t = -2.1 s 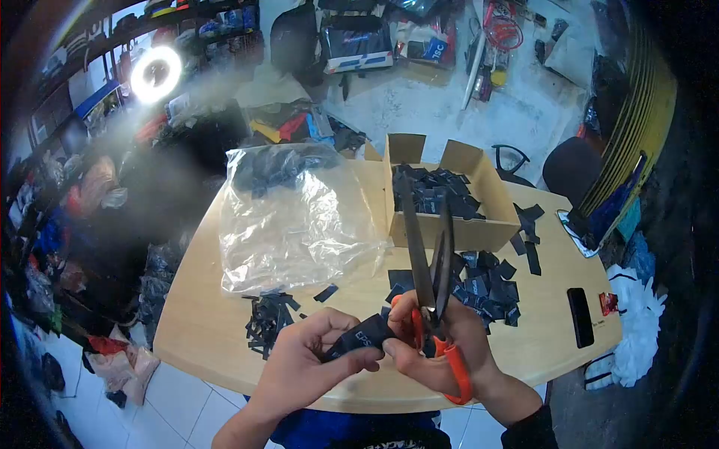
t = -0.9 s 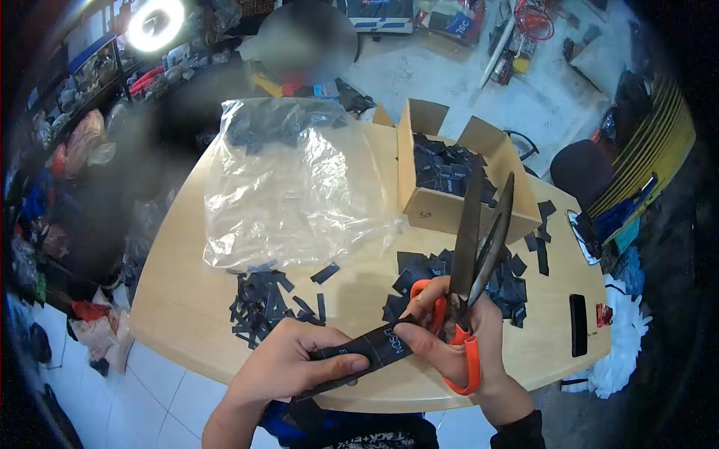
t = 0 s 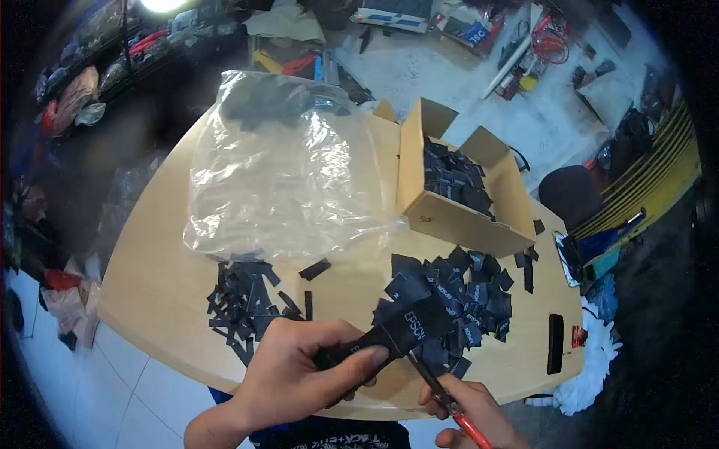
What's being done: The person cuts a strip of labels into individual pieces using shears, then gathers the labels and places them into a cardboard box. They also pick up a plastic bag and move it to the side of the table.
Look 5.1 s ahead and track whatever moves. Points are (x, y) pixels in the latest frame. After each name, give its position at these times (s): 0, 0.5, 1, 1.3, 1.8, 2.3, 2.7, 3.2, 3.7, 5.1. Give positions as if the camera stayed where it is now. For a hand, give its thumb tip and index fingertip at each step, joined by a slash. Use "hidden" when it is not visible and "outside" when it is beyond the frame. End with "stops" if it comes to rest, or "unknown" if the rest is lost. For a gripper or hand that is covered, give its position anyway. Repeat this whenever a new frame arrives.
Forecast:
orange-handled shears: (445, 401) (436, 398) (439, 396) (437, 394) (441, 394) (441, 393) (443, 389) (442, 387) (503, 340) (494, 329)
black printed label strip: (380, 340) (388, 354) (392, 353) (390, 350) (394, 348) (394, 349) (387, 351) (392, 345) (398, 355) (397, 335)
left hand: (380, 355)/(372, 362) (399, 372)/(374, 380) (406, 369)/(382, 379) (402, 366)/(372, 377) (408, 363)/(379, 375) (414, 364)/(388, 370) (412, 361)/(391, 366) (416, 356)/(400, 360) (418, 373)/(431, 337) (395, 343)/(389, 347)
right hand: (443, 394)/(430, 404) (431, 404)/(416, 392) (430, 404)/(425, 393) (424, 402)/(425, 397) (426, 413)/(432, 398) (424, 413)/(433, 396) (441, 380)/(432, 406) (418, 405)/(432, 392) (488, 376)/(477, 348) (461, 351)/(467, 331)

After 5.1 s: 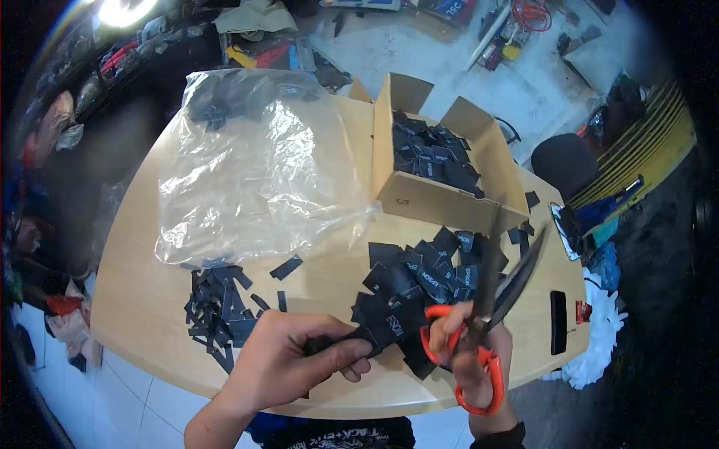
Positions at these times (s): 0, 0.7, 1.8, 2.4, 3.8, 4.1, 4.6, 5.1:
orange-handled shears: (477, 328) (433, 393) (424, 384) (423, 385) (421, 377) (421, 376) (420, 375) (415, 376)
black printed label strip: (365, 339) (361, 346) (362, 345) (355, 347) (346, 346) (342, 342) (357, 339) (355, 338)
left hand: (363, 348)/(357, 352) (371, 364)/(369, 365) (374, 362)/(371, 363) (371, 364)/(367, 365) (376, 358)/(369, 358) (373, 357)/(364, 355) (352, 319)/(351, 352) (349, 314)/(348, 346)
right hand: (439, 355)/(447, 330) (414, 446)/(408, 384) (412, 448)/(404, 382) (409, 432)/(409, 386) (396, 411)/(404, 380) (397, 407)/(395, 370) (392, 402)/(391, 364) (383, 401)/(390, 372)

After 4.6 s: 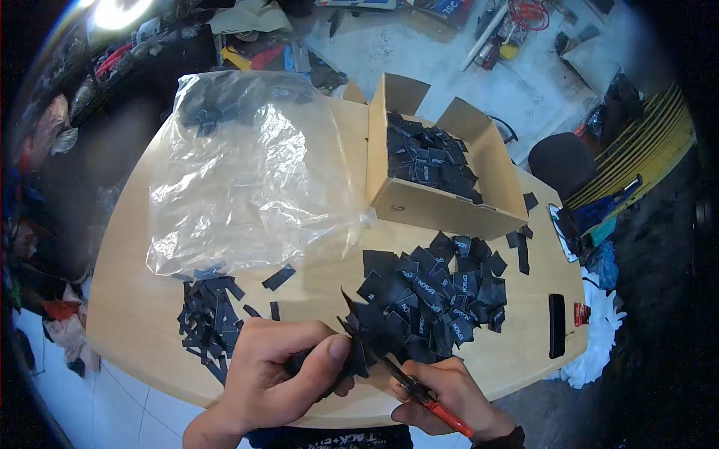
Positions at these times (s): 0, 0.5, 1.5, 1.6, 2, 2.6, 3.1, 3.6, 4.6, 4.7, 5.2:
orange-handled shears: (415, 390) (410, 389) (451, 381) (454, 381) (510, 367) (519, 382) (498, 366) (462, 339) (380, 401) (387, 406) (380, 404)
black printed label strip: (348, 359) (346, 357) (389, 409) (394, 408) (436, 397) (449, 409) (408, 407) (373, 378) (244, 353) (246, 353) (270, 380)
left hand: (343, 341)/(343, 371) (340, 334)/(340, 364) (397, 400)/(404, 391) (396, 398)/(403, 392) (341, 369)/(336, 352) (419, 406)/(428, 360) (407, 423)/(404, 395) (358, 388)/(363, 385) (248, 365)/(259, 345) (252, 369)/(263, 349) (288, 394)/(291, 383)
right hand: (386, 417)/(385, 377) (377, 415)/(385, 386) (408, 403)/(423, 381) (409, 406)/(422, 377) (478, 397)/(488, 371) (481, 413)/(500, 376) (450, 391)/(462, 365) (418, 367)/(428, 337) (383, 436)/(383, 409) (386, 409)/(381, 420) (370, 375)/(353, 405)

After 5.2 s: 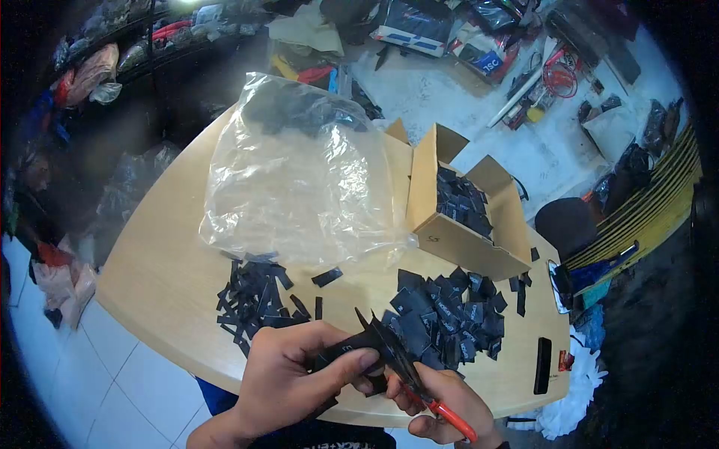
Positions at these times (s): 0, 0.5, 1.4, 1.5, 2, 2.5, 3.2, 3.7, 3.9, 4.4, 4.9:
orange-handled shears: (417, 387) (411, 380) (413, 380) (413, 380) (412, 384) (410, 384) (386, 387) (418, 389) (434, 391) (461, 388) (469, 361)
black printed label strip: (349, 348) (350, 349) (351, 354) (352, 354) (349, 357) (344, 359) (312, 360) (364, 360) (393, 360) (430, 355) (402, 378)
left hand: (369, 358)/(365, 354) (364, 359)/(357, 358) (369, 359)/(357, 363) (369, 359)/(356, 363) (364, 365)/(356, 364) (362, 364)/(355, 363) (329, 366)/(324, 362) (383, 367)/(384, 360) (414, 364)/(412, 363) (451, 361)/(446, 361) (412, 391)/(406, 367)
right hand: (412, 361)/(392, 389) (402, 438)/(392, 387) (413, 435)/(400, 388) (410, 434)/(401, 390) (394, 428)/(401, 392) (385, 423)/(400, 394) (361, 417)/(379, 393) (404, 394)/(399, 394) (417, 400)/(417, 397) (440, 404)/(446, 393) (430, 375)/(441, 361)

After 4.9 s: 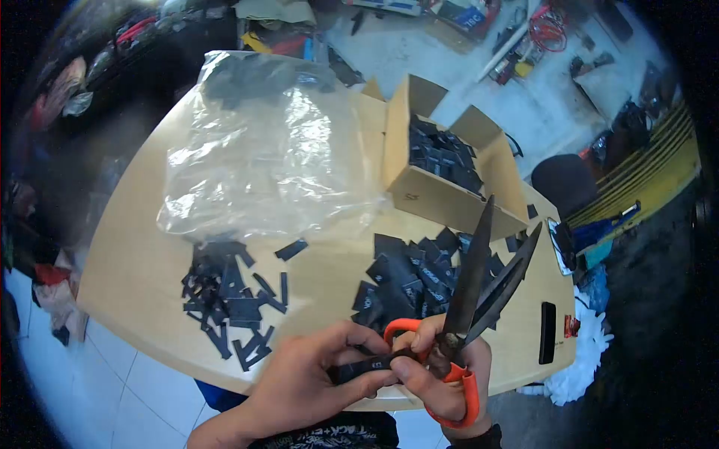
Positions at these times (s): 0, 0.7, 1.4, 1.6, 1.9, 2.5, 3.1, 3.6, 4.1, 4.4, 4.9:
orange-handled shears: (449, 346) (425, 320) (439, 376) (428, 396) (418, 393) (408, 384) (401, 381) (403, 380) (402, 381) (400, 380) (400, 374)
black printed label strip: (368, 366) (321, 352) (322, 317) (335, 326) (338, 338) (334, 351) stops
left hand: (382, 380)/(375, 351) (316, 367)/(318, 366) (330, 332)/(334, 334) (340, 338)/(346, 335) (350, 353)/(353, 353) (361, 365)/(353, 368) (352, 372)/(339, 370) (358, 371)/(348, 364) (360, 368)/(347, 364) (360, 371)/(350, 363) (361, 362)/(348, 356)
right hand: (400, 363)/(414, 345) (368, 330)/(389, 317) (449, 422)/(433, 382) (417, 429)/(413, 397) (413, 391)/(402, 403) (403, 375)/(390, 381) (412, 441)/(382, 379) (408, 442)/(386, 383) (407, 380)/(379, 378) (405, 379)/(378, 376) (402, 429)/(386, 381)

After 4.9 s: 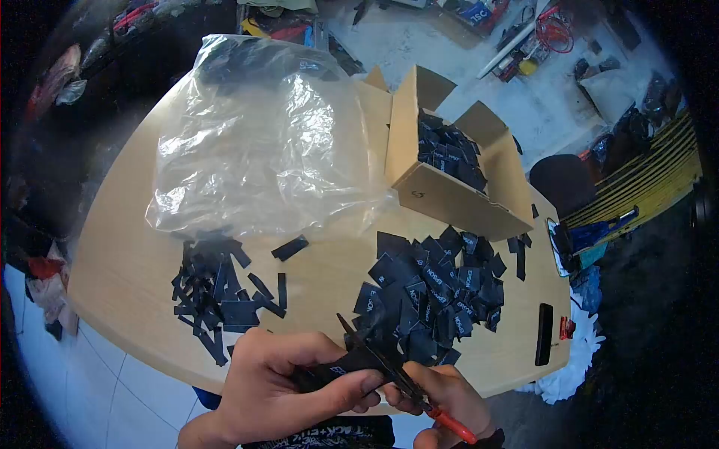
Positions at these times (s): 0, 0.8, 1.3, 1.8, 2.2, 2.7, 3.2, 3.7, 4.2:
orange-handled shears: (411, 390) (410, 386) (410, 389) (414, 393) (423, 393) (463, 375) (511, 338) (512, 337) (518, 343)
black printed label strip: (339, 367) (334, 361) (330, 365) (328, 376) (336, 370) (416, 345) (456, 337) (437, 356) (411, 356)
left hand: (372, 381)/(358, 375) (368, 375)/(359, 365) (366, 378)/(353, 374) (363, 371)/(349, 371) (371, 362)/(359, 365) (444, 341)/(436, 341) (459, 324)/(458, 335) (450, 374)/(451, 326) (400, 370)/(401, 365)
right hand: (417, 448)/(393, 393) (409, 354)/(402, 395) (412, 348)/(399, 395) (386, 434)/(390, 393) (420, 371)/(390, 382) (455, 395)/(452, 396) (531, 365)/(487, 353) (465, 355)/(483, 329) (468, 357)/(494, 333)

